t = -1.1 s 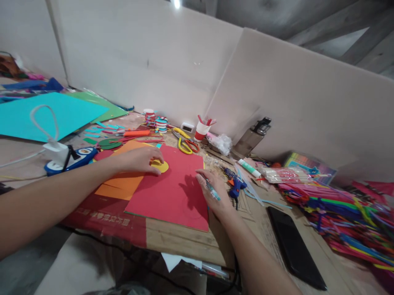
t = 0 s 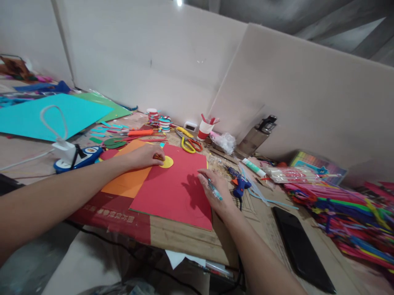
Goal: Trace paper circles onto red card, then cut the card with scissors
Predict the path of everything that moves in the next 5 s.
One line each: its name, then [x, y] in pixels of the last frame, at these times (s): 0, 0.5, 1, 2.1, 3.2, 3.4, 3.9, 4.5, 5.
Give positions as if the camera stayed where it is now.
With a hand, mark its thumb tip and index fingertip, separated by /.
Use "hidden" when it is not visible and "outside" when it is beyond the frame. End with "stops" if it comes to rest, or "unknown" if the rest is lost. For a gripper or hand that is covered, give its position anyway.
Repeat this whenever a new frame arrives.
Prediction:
light blue pen: [213, 188] [212, 189] [223, 183] [234, 180] [233, 178] [232, 178] [240, 180] [240, 178] [216, 189]
right hand: [199, 174]/[195, 174] [199, 175]/[195, 175] [207, 169]/[203, 167] [219, 163]/[214, 164] unknown

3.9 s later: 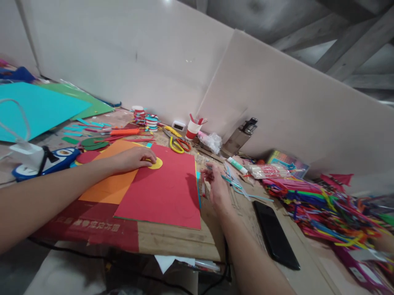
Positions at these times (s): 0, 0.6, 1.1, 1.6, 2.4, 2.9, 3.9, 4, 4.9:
light blue pen: [227, 179] [226, 177] [204, 189] [204, 188] [220, 182] [217, 181] stops
right hand: [214, 163]/[206, 165] [209, 166]/[209, 162] [186, 198]/[192, 173] [185, 200]/[191, 174] [209, 168]/[203, 168] [205, 169]/[201, 168] stops

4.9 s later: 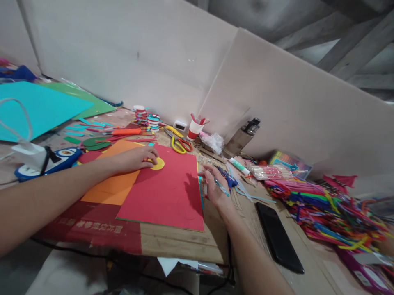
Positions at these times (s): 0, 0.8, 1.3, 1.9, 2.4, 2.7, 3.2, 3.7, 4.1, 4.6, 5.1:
light blue pen: [219, 184] [200, 160] [191, 168] [192, 165] [193, 153] [182, 147] [171, 148] [170, 148] [171, 149] [174, 149] [177, 150]
right hand: [206, 170]/[202, 167] [185, 151]/[182, 151] [178, 159]/[176, 160] [180, 159]/[179, 160] [179, 148]/[177, 152] [169, 146]/[169, 149] [159, 149]/[159, 154] [158, 151]/[157, 154] [158, 151]/[158, 154] [162, 152]/[162, 155] [166, 154]/[165, 158]

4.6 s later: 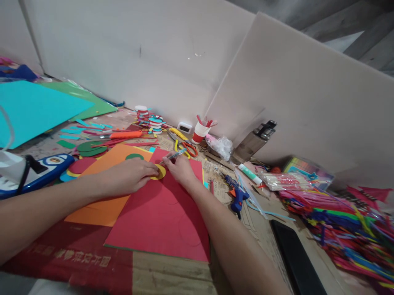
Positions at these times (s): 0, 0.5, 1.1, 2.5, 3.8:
light blue pen: [176, 155] [180, 157] [180, 166] [169, 167] [177, 156]
left hand: [151, 175]/[160, 179] [149, 176]/[162, 178] [150, 177]/[161, 179] [138, 173]/[150, 179] unknown
right hand: [163, 158]/[163, 162] [168, 161]/[166, 166] [169, 168]/[168, 172] [152, 173]/[152, 176] [163, 158]/[162, 163]

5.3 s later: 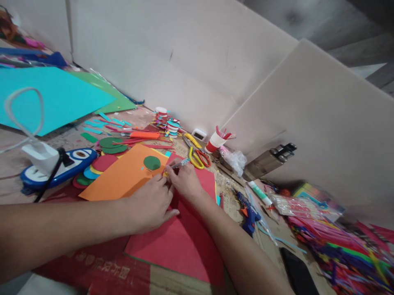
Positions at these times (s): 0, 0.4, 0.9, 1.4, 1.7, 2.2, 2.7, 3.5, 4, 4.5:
yellow paper circle: [166, 175] [167, 173] [172, 180] [166, 181] [165, 181] [164, 180] [167, 179] [170, 178] stops
light blue pen: [180, 164] [185, 160] [207, 179] [182, 178] [179, 176] [178, 174] [180, 179] [190, 183] [205, 186] [218, 193]
left hand: [179, 211]/[175, 185] [178, 209]/[173, 188] [169, 173]/[172, 177] [176, 163]/[167, 173] stops
right hand: [167, 166]/[166, 171] [170, 163]/[169, 168] [191, 176]/[188, 180] [168, 177]/[165, 176] [166, 175]/[163, 176] [166, 175]/[162, 177] [166, 179]/[164, 180] [174, 184]/[171, 185] [189, 183]/[186, 188] [204, 188]/[200, 191]

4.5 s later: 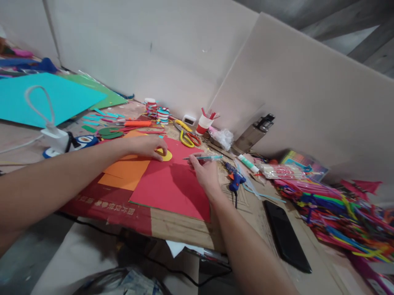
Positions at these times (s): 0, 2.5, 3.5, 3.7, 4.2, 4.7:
yellow paper circle: [165, 156] [159, 170] stops
light blue pen: [203, 158] [205, 158] [205, 158] [205, 159] [204, 159] [212, 157]
left hand: [162, 159]/[165, 156] [149, 144]/[147, 142] [156, 136]/[152, 142] [156, 139]/[153, 141] [150, 139]/[146, 138] [160, 160]/[158, 160]
right hand: [191, 155]/[189, 160] [192, 156]/[190, 161] [192, 156]/[190, 160] [192, 156]/[190, 160] [192, 155]/[190, 160] [199, 153]/[197, 157]

